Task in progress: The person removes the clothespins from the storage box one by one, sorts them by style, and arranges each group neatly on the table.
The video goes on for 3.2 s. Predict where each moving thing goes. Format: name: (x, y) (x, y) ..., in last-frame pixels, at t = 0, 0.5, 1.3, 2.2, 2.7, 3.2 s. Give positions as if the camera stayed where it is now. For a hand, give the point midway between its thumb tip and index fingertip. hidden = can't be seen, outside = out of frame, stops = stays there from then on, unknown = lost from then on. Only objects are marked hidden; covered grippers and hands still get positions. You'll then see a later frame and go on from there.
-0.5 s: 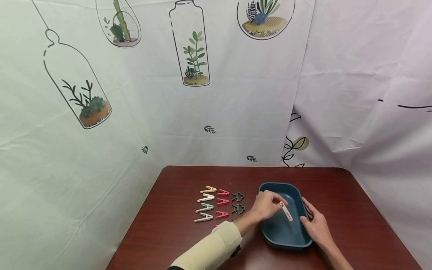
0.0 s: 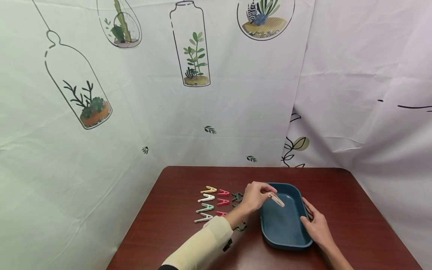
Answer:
cream-white plastic clothespin: (277, 200) (265, 189) (233, 195) (207, 223) (204, 231) (203, 232)
left hand: (274, 195) (260, 186) (226, 194) (200, 222) (196, 230) (194, 230)

